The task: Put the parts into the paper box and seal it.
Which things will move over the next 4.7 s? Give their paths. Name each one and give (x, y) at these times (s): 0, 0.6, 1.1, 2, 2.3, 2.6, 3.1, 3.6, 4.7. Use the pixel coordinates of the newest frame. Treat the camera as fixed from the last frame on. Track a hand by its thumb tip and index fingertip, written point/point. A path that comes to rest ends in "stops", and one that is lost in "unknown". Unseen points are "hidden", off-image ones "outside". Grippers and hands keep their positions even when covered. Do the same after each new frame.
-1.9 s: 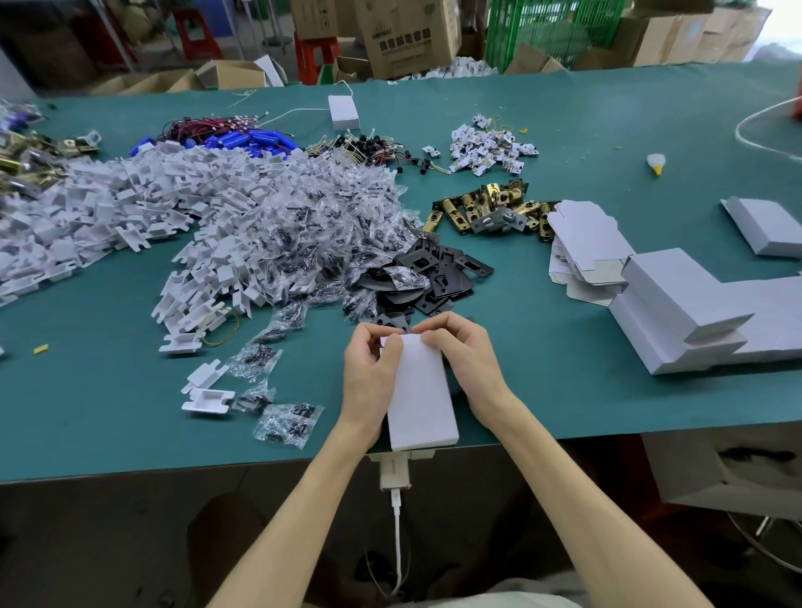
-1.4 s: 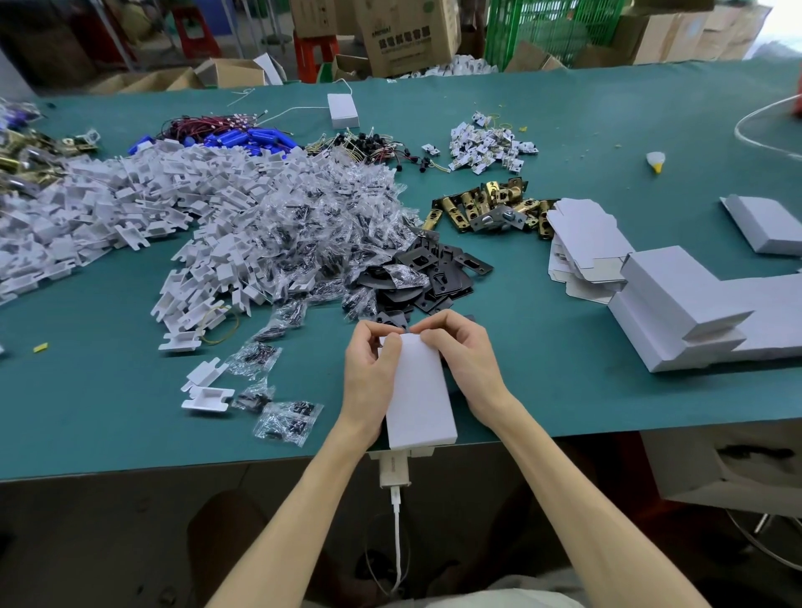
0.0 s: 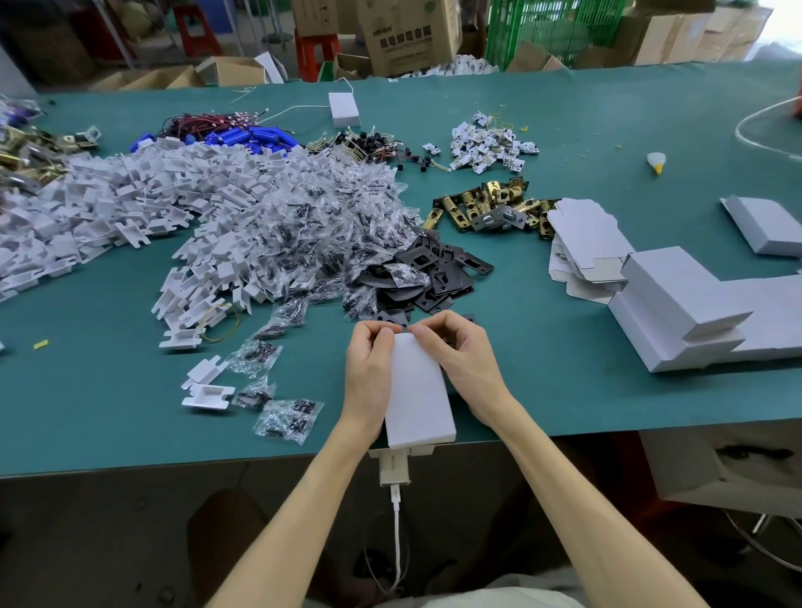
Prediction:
left hand: (390, 331)/(395, 334) (397, 341)/(399, 338) (394, 341)/(401, 337) (401, 341)/(404, 337) (398, 339)/(402, 339) (398, 342)/(402, 340) (376, 339)/(381, 328) (377, 338)/(385, 329) (377, 339)/(389, 331)

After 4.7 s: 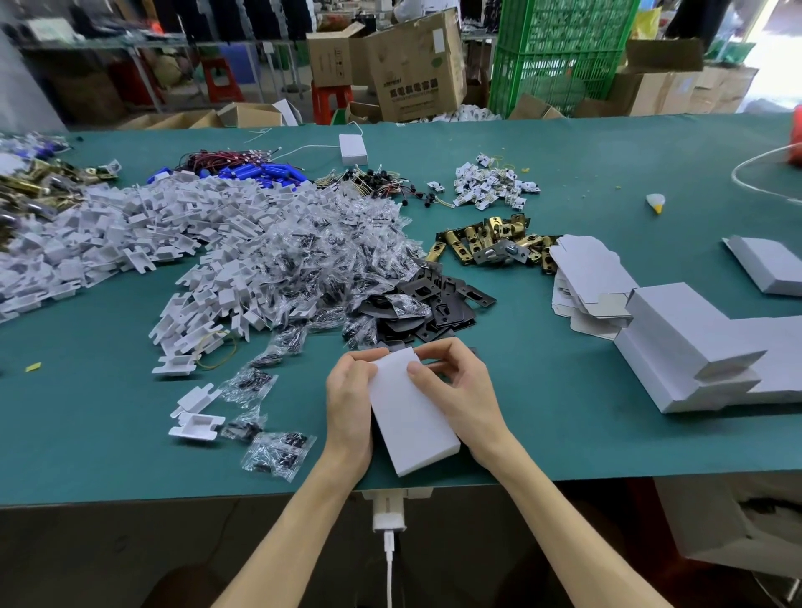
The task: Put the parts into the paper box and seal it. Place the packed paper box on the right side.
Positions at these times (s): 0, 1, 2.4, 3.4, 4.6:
packed white paper box: (412, 411) (421, 410) (424, 385) (544, 367) (630, 375)
left hand: (375, 370)/(387, 362) (389, 354)/(401, 348) (406, 338)/(403, 332) (392, 339)/(416, 346) (396, 347)/(417, 360)
right hand: (411, 364)/(418, 358) (424, 354)/(430, 351) (437, 341)/(443, 328) (516, 375)/(541, 337) (547, 363)/(564, 316)

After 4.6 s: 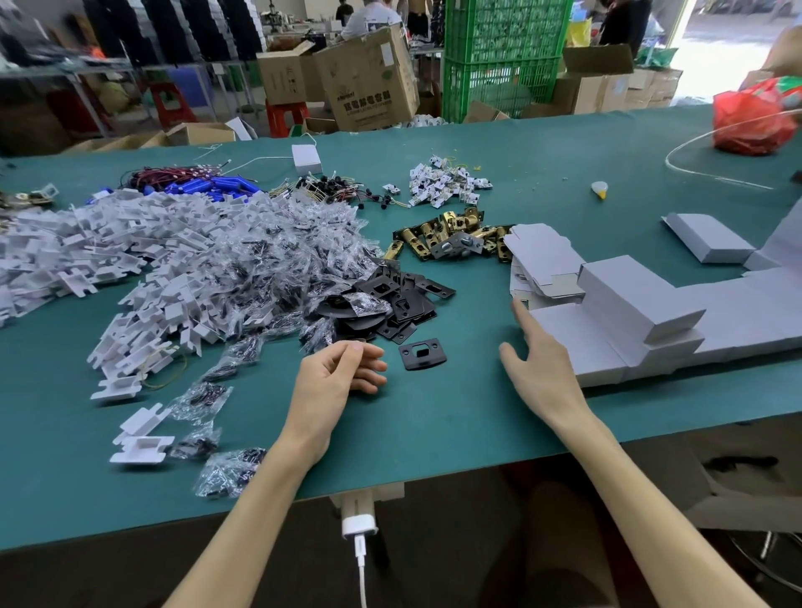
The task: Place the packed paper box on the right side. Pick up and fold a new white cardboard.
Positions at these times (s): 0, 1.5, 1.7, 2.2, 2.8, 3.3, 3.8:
packed white paper box: (579, 341) (631, 332) (652, 330) (632, 332) stops
white cardboard box blank: (546, 256) (546, 256) (546, 256) (542, 253) (500, 234) (359, 334) (343, 364)
stack of closed white boxes: (643, 316) (691, 311) (708, 306) (695, 305) stops
left hand: (355, 344)/(378, 355) (361, 351)/(380, 361) (361, 351)/(380, 360) (360, 348)/(379, 359) (361, 348)/(378, 355) (317, 318)/(358, 324) (291, 310)/(363, 327)
right hand: (508, 346)/(520, 298) (554, 335)/(554, 303) (573, 330)/(569, 301) (535, 277)/(562, 254) (553, 240)/(558, 264) (410, 338)/(392, 327) (403, 340)/(399, 347)

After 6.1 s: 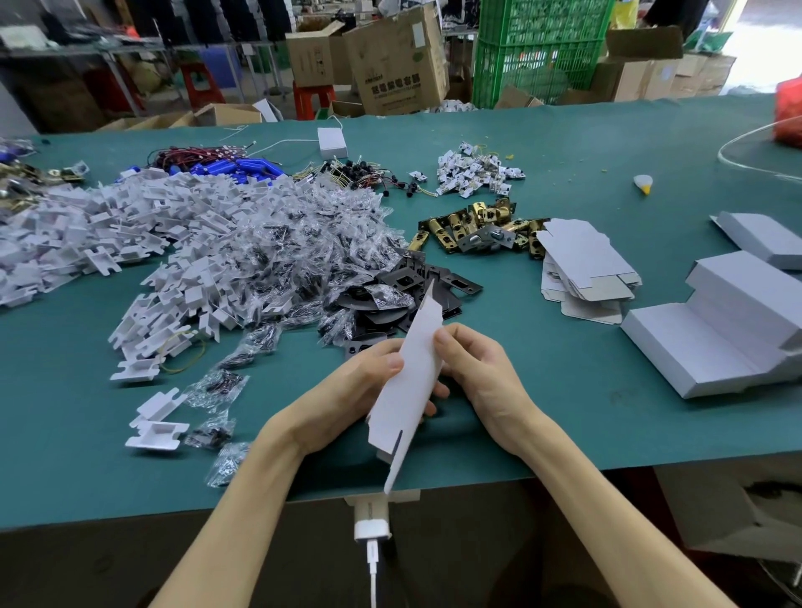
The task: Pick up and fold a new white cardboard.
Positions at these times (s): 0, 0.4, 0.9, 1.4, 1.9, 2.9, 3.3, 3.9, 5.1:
white cardboard box blank: (407, 380) (407, 380) (415, 379) (403, 367) (409, 354) (417, 378) (421, 379) (412, 348) (416, 375)
right hand: (432, 332)/(430, 354) (436, 330)/(425, 320) (428, 347)/(422, 322) (419, 349)/(413, 339) (431, 344)/(419, 334) (434, 332)/(428, 371) (445, 330)/(441, 370) (440, 336)/(425, 353) (435, 337)/(439, 312)

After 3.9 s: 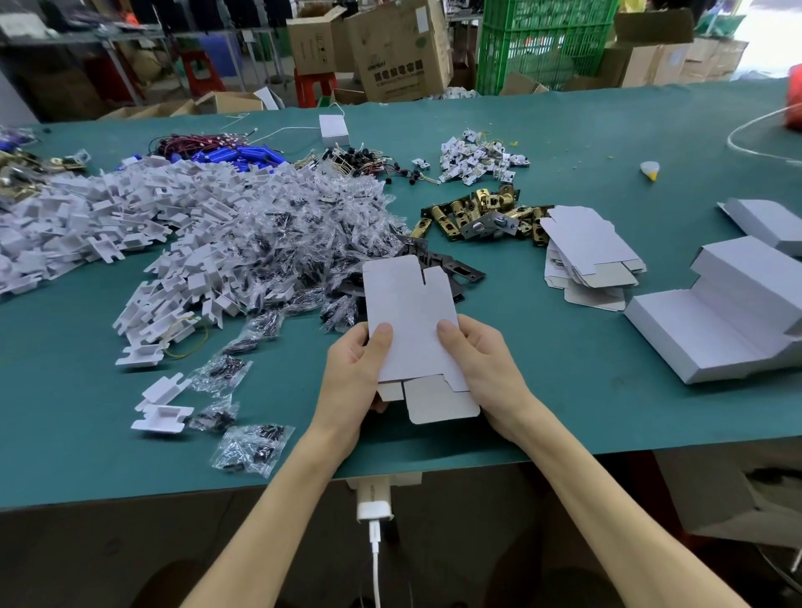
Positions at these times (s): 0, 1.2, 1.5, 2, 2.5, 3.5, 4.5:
white cardboard box blank: (414, 333) (417, 360) (417, 361) (418, 379) (417, 391) (436, 400) (444, 369)
left hand: (384, 324)/(397, 341) (395, 321)/(382, 296) (395, 324)/(386, 299) (393, 326)/(398, 330) (392, 329)/(389, 302) (404, 337)/(406, 327) (410, 327)/(402, 311)
right hand: (441, 322)/(426, 339) (437, 323)/(441, 298) (437, 320)/(431, 302) (440, 320)/(425, 329) (430, 328)/(420, 308) (436, 319)/(426, 317) (447, 313)/(416, 316)

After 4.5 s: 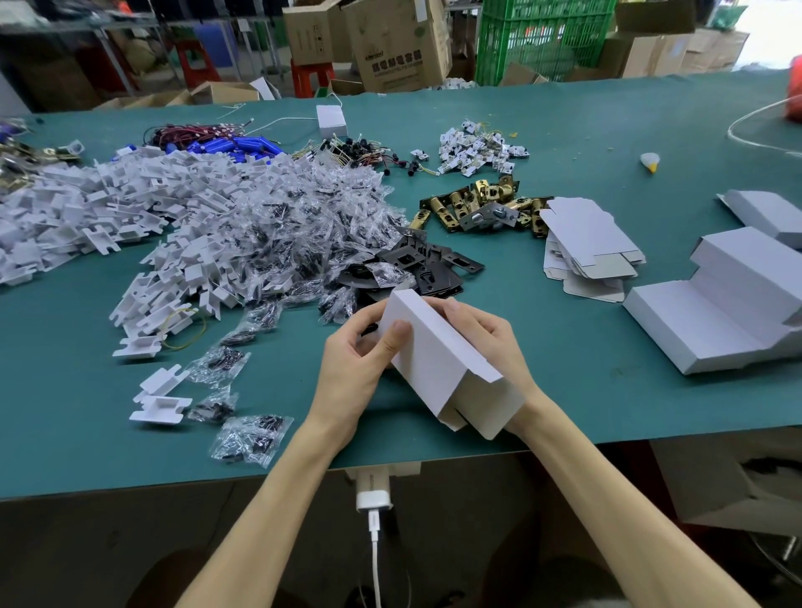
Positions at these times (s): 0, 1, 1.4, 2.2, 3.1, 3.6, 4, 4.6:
white cardboard box blank: (444, 360) (392, 290) (435, 312) (449, 298) (440, 290) (407, 276) (400, 273) (400, 272)
left hand: (409, 317)/(401, 302) (371, 311)/(344, 299) (412, 342)/(392, 313) (404, 331)/(385, 303) (402, 332)/(390, 291) (393, 327)/(372, 284) (395, 331)/(376, 286) (400, 329)/(380, 283)
right hand: (446, 303)/(416, 307) (483, 278)/(443, 290) (460, 287)/(445, 294) (464, 299)/(459, 290) (454, 301)/(486, 265) (413, 338)/(451, 263) (414, 347)/(434, 271) (417, 343)/(434, 268)

